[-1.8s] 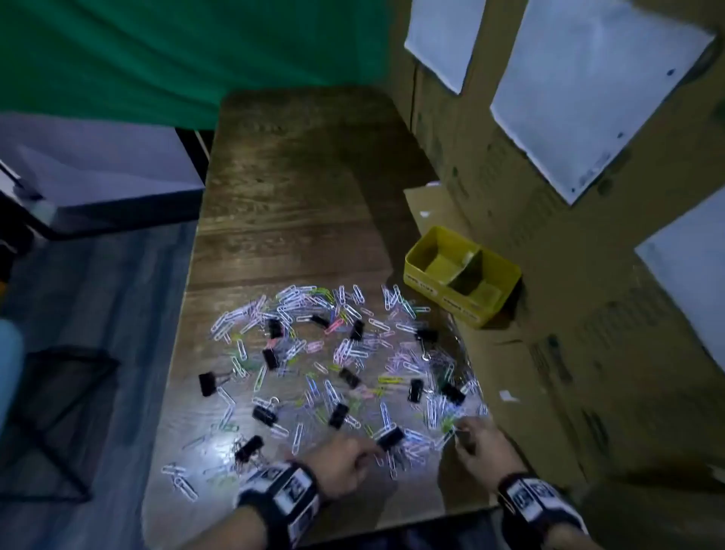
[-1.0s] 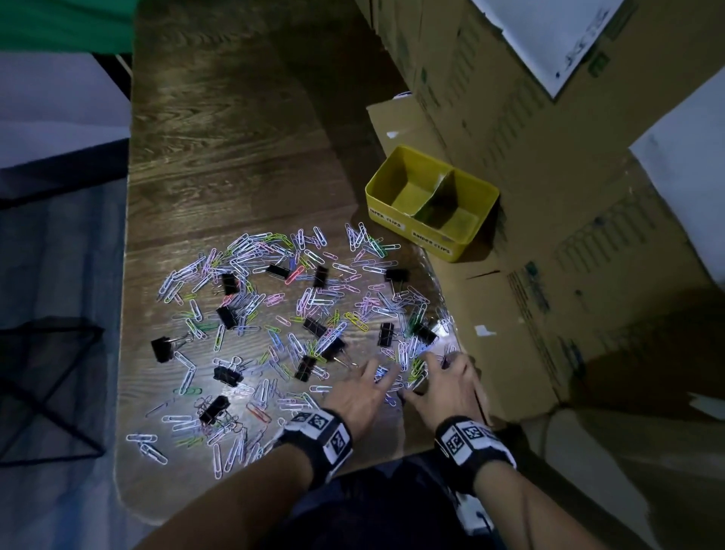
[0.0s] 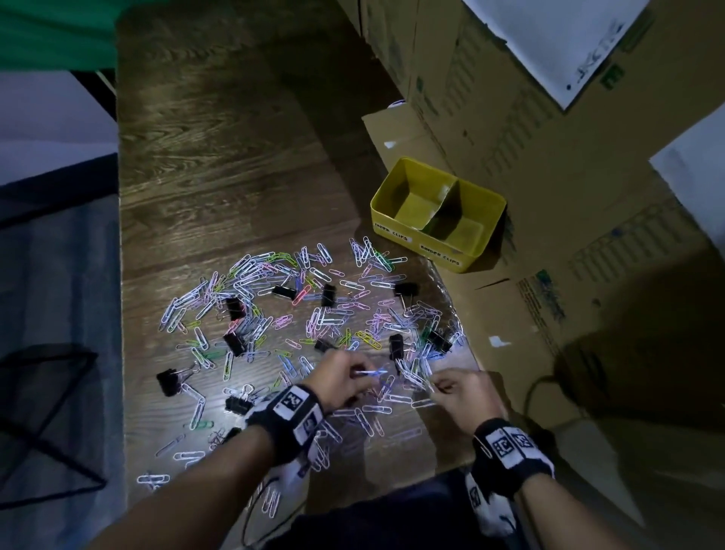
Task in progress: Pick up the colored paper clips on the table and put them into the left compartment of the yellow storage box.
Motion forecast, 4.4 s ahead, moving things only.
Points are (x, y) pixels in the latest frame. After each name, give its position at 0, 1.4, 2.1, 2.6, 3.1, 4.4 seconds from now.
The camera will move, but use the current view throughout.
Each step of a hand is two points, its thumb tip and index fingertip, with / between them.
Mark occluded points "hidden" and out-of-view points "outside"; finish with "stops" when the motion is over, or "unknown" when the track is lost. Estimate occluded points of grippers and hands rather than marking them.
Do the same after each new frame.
black binder clip: (438, 341) (438, 341) (481, 304) (492, 311) stops
bunch of colored paper clips: (421, 380) (413, 220) (413, 220) (413, 220) (413, 220) hidden
bunch of colored paper clips: hidden hidden hidden hidden (427, 350) (443, 285)
left hand: (380, 383)/(378, 382) (408, 358)/(409, 332) (391, 314)/(397, 297) (424, 317)/(430, 293) (408, 337)/(425, 324) (398, 203)/(411, 187)
right hand: (431, 395)/(429, 380) (414, 233)/(416, 224) (483, 307)/(476, 305) (431, 352)/(443, 339) (421, 360)/(432, 330) (439, 294)/(442, 278)

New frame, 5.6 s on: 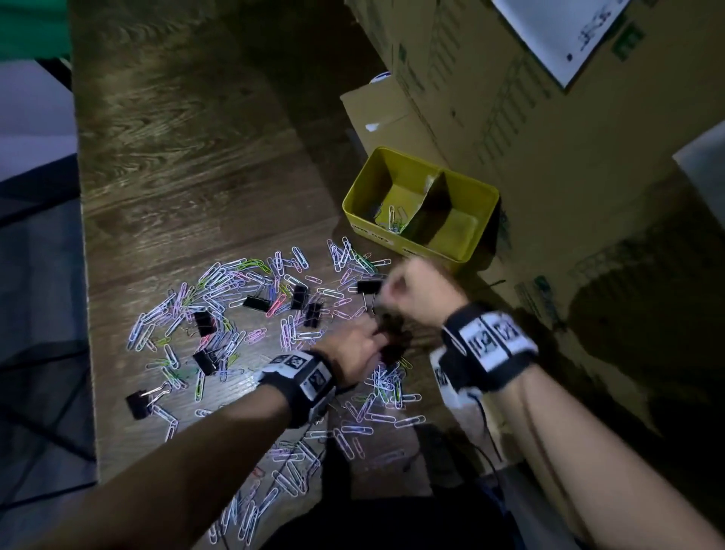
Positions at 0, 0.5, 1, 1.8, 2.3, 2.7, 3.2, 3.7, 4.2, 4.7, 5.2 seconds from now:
bunch of colored paper clips: hidden hidden (370, 376) (347, 337) (379, 183) hidden hidden hidden hidden hidden hidden
bunch of colored paper clips: hidden hidden (389, 383) (383, 352) (402, 222) (382, 185) hidden hidden hidden hidden hidden
left hand: (379, 355)/(392, 335) (379, 396)/(399, 364) (372, 387)/(388, 358) (347, 350)/(347, 345) (379, 201)/(382, 193) (360, 206)/(366, 198) (331, 407)/(340, 387) (311, 461)/(303, 458) (366, 427)/(366, 399) (352, 418)/(355, 404) (349, 391)/(358, 379)
right hand: (382, 295)/(384, 300) (391, 423)/(403, 393) (399, 383)/(387, 364) (393, 359)/(393, 358) (407, 233)/(403, 238) (392, 192)/(400, 197) (367, 236)/(359, 222) (378, 471)/(376, 478) (371, 461)/(394, 362) (374, 425)/(369, 388) (379, 396)/(377, 396)

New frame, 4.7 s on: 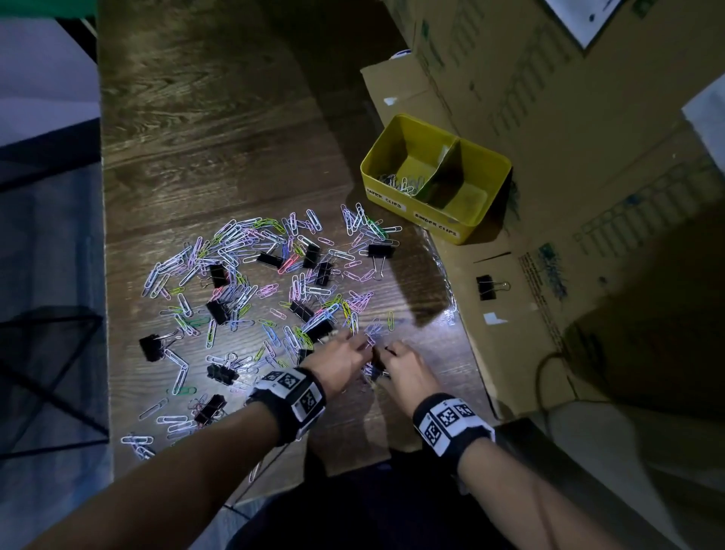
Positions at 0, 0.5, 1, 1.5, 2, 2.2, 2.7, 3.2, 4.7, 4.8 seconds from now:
bunch of colored paper clips: hidden hidden (345, 311) (392, 141) hidden hidden hidden hidden hidden hidden
bunch of colored paper clips: hidden (376, 348) (383, 318) (416, 186) (408, 149) (405, 163) hidden hidden hidden hidden
bunch of colored paper clips: hidden hidden hidden hidden hidden hidden hidden (364, 359) (352, 280) (360, 229)
bunch of colored paper clips: hidden hidden hidden hidden hidden hidden hidden hidden (399, 290) (405, 263)
left hand: (357, 372)/(360, 360) (356, 345)/(365, 336) (351, 317)/(344, 317) (399, 140)/(394, 136) (371, 169)/(391, 164) (360, 268)/(378, 269) (354, 344)/(380, 322) (372, 381)/(371, 327) (349, 293)/(351, 277) (357, 244)/(359, 228)
right hand: (377, 378)/(375, 345) (384, 352)/(381, 353) (384, 326)/(387, 317) (417, 193)/(419, 182) (413, 153)/(411, 141) (399, 163)/(393, 147) (392, 353)/(388, 311) (371, 384)/(384, 328) (399, 296)/(400, 281) (404, 272)/(405, 257)

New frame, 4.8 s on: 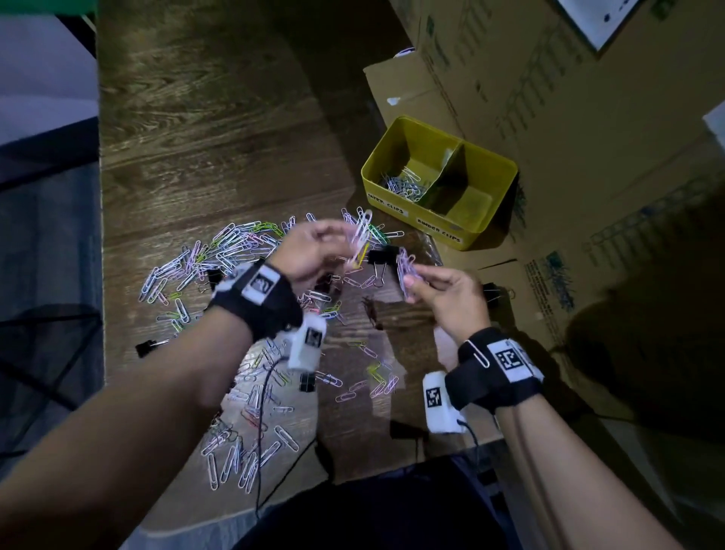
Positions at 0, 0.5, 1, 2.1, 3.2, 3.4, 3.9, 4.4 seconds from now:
bunch of colored paper clips: (406, 272) (422, 151) (398, 175) hidden hidden hidden hidden hidden
bunch of colored paper clips: hidden hidden hidden (365, 379) hidden hidden (357, 357) (327, 345)
left hand: (357, 253)/(359, 236) (396, 174)/(395, 166) (336, 289)/(344, 305) (349, 384)/(365, 357) (350, 377)/(354, 372) (350, 379)/(352, 378) (350, 362)/(354, 362) (323, 359)/(331, 351)
right hand: (405, 282)/(406, 266) (423, 158)/(427, 148) (392, 177)/(396, 156) (373, 405)/(373, 337) (385, 383)/(371, 369) (385, 381)/(371, 372) (382, 380)/(371, 369) (398, 351)/(385, 345)

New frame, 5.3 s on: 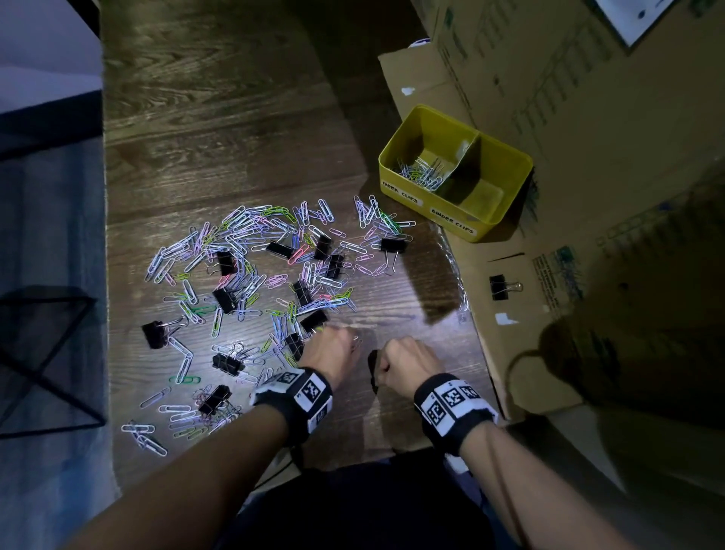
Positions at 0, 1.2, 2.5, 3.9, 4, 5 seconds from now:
black binder clip: (214, 399) hidden (196, 338) (213, 333) stops
bunch of colored paper clips: hidden hidden hidden (238, 404) (243, 400) (263, 387)
bunch of colored paper clips: hidden hidden hidden hidden (283, 412) (290, 396)
left hand: (357, 344)/(347, 342) (404, 140)/(417, 137) (188, 353)/(193, 344) (232, 444)/(227, 447) (252, 432)/(247, 435) (252, 397)/(256, 395)
right hand: (383, 369)/(383, 363) (430, 122)/(420, 140) (239, 438)/(233, 433) (318, 416)/(350, 383) (278, 439)/(303, 385) (295, 401)/(284, 388)

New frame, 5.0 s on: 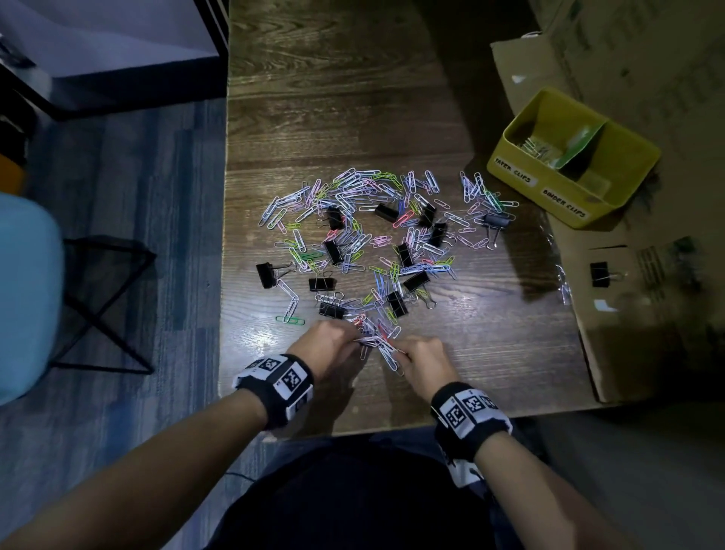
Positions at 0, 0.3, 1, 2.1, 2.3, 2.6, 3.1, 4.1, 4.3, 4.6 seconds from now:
bunch of colored paper clips: (365, 337) (362, 324) (555, 116) hidden hidden hidden hidden hidden hidden hidden
bunch of colored paper clips: (389, 349) (412, 334) (610, 148) hidden hidden hidden hidden hidden hidden hidden
bunch of colored paper clips: hidden hidden hidden hidden hidden hidden (376, 339) (376, 330) (378, 320) (393, 286)
bunch of colored paper clips: hidden hidden hidden (393, 350) (393, 350) (393, 350) (389, 344) (390, 330) (400, 328) (430, 306)
left hand: (357, 343)/(359, 343) (358, 332)/(354, 329) (562, 118)/(558, 116) (357, 322)/(368, 330) (346, 322)/(357, 318) (353, 344)/(366, 324) (377, 361)/(369, 320) (382, 332)/(387, 327) (375, 325)/(376, 323) (392, 301)/(379, 303)
right hand: (394, 354)/(382, 341) (416, 344)/(413, 330) (598, 164)/(613, 139) (525, 168)/(533, 138) (442, 262)/(433, 253) (397, 337)/(384, 324) (387, 367)/(395, 308) (424, 335)/(411, 331) (417, 334)/(411, 333) (441, 313)/(436, 300)

